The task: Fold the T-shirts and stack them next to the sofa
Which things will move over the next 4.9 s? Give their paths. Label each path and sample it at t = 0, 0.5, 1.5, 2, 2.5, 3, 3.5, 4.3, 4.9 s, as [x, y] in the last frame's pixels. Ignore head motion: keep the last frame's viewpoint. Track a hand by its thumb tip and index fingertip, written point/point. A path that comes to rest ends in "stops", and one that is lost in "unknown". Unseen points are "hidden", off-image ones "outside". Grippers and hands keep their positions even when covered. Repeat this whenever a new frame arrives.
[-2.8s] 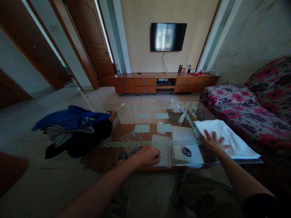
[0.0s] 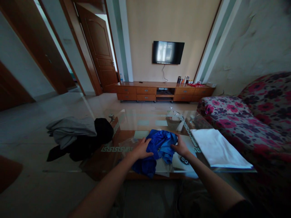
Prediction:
blue Yantai Marathon T-shirt: [156, 148] [154, 149] [153, 148] [153, 148] [153, 147] [157, 147] [159, 150] [161, 155] [165, 159]
left hand: [153, 155]/[151, 140] [150, 138]/[151, 137] unknown
right hand: [173, 145]/[174, 135] [177, 140]/[177, 135] [171, 144]/[173, 141] [170, 150]/[169, 144] [173, 150]/[171, 144] [158, 154]/[157, 155] [168, 140]/[168, 142] [171, 146]/[169, 142] [163, 142]/[163, 143]

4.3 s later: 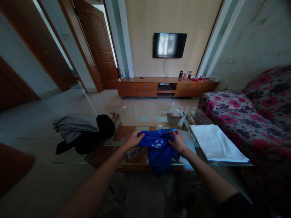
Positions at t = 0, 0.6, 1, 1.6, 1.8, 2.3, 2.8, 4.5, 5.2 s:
blue Yantai Marathon T-shirt: [160, 149] [162, 153] [161, 155] [162, 156] [165, 157] [158, 166] [160, 184] [157, 178] [157, 176]
left hand: [145, 134]/[145, 135] [157, 149]/[161, 148] [156, 157]/[159, 139] [155, 153]/[157, 154] [157, 158]/[151, 160] [134, 136]/[127, 136] [113, 134]/[109, 121] [76, 114]/[85, 117] [69, 111]/[76, 126]
right hand: [169, 141]/[168, 137] [161, 137]/[161, 138] [158, 145]/[155, 143] [166, 136]/[166, 139] [177, 132]/[171, 130] [209, 124]/[192, 117] [229, 92]/[209, 101] [267, 116]/[251, 115] unknown

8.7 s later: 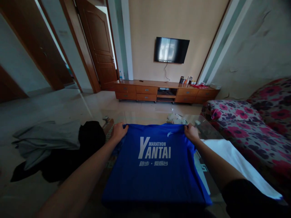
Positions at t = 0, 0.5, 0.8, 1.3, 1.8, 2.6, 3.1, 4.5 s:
blue Yantai Marathon T-shirt: [156, 163] [154, 163] [153, 165] [153, 166] [153, 166] [153, 165] [153, 164] [154, 171]
left hand: [128, 125]/[125, 128] [134, 129]/[131, 126] [143, 135]/[143, 130] [143, 136]/[142, 129] [143, 136]/[143, 129] [147, 134]/[146, 127] [145, 131]/[145, 127] [110, 151]/[109, 152]
right hand: [186, 127]/[186, 128] [177, 132]/[179, 128] [166, 134]/[167, 132] [165, 135]/[167, 130] [163, 135]/[164, 130] [162, 136]/[164, 130] [167, 135]/[166, 133] [173, 164]/[172, 159]

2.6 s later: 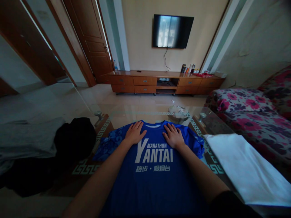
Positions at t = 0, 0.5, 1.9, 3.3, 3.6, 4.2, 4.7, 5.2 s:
blue Yantai Marathon T-shirt: [153, 169] [153, 170] [154, 179] [155, 182] [156, 182] [155, 181] stops
left hand: [146, 131]/[143, 123] [142, 128]/[143, 124] [98, 156]/[97, 157] [124, 171]/[131, 155] [130, 173]/[135, 160] [89, 162]/[90, 158] [122, 162]/[122, 149] [123, 160]/[122, 147]
right hand: [164, 133]/[165, 126] [170, 132]/[169, 129] [179, 171]/[178, 163] [179, 171]/[177, 163] [179, 172]/[178, 163] [179, 172]/[178, 163] [209, 153]/[213, 151] [207, 147]/[206, 148]

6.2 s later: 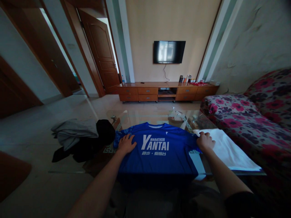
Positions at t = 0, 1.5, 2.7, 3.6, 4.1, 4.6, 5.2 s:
blue Yantai Marathon T-shirt: [155, 154] [155, 145] [154, 149] stops
left hand: [135, 142]/[134, 136] [141, 122]/[141, 121] [123, 134]/[118, 137] [135, 132]/[141, 124] [141, 137]/[143, 131] [131, 139]/[134, 129] [127, 137]/[131, 133]
right hand: [201, 136]/[201, 133] [173, 123]/[174, 121] [170, 139]/[170, 135] stops

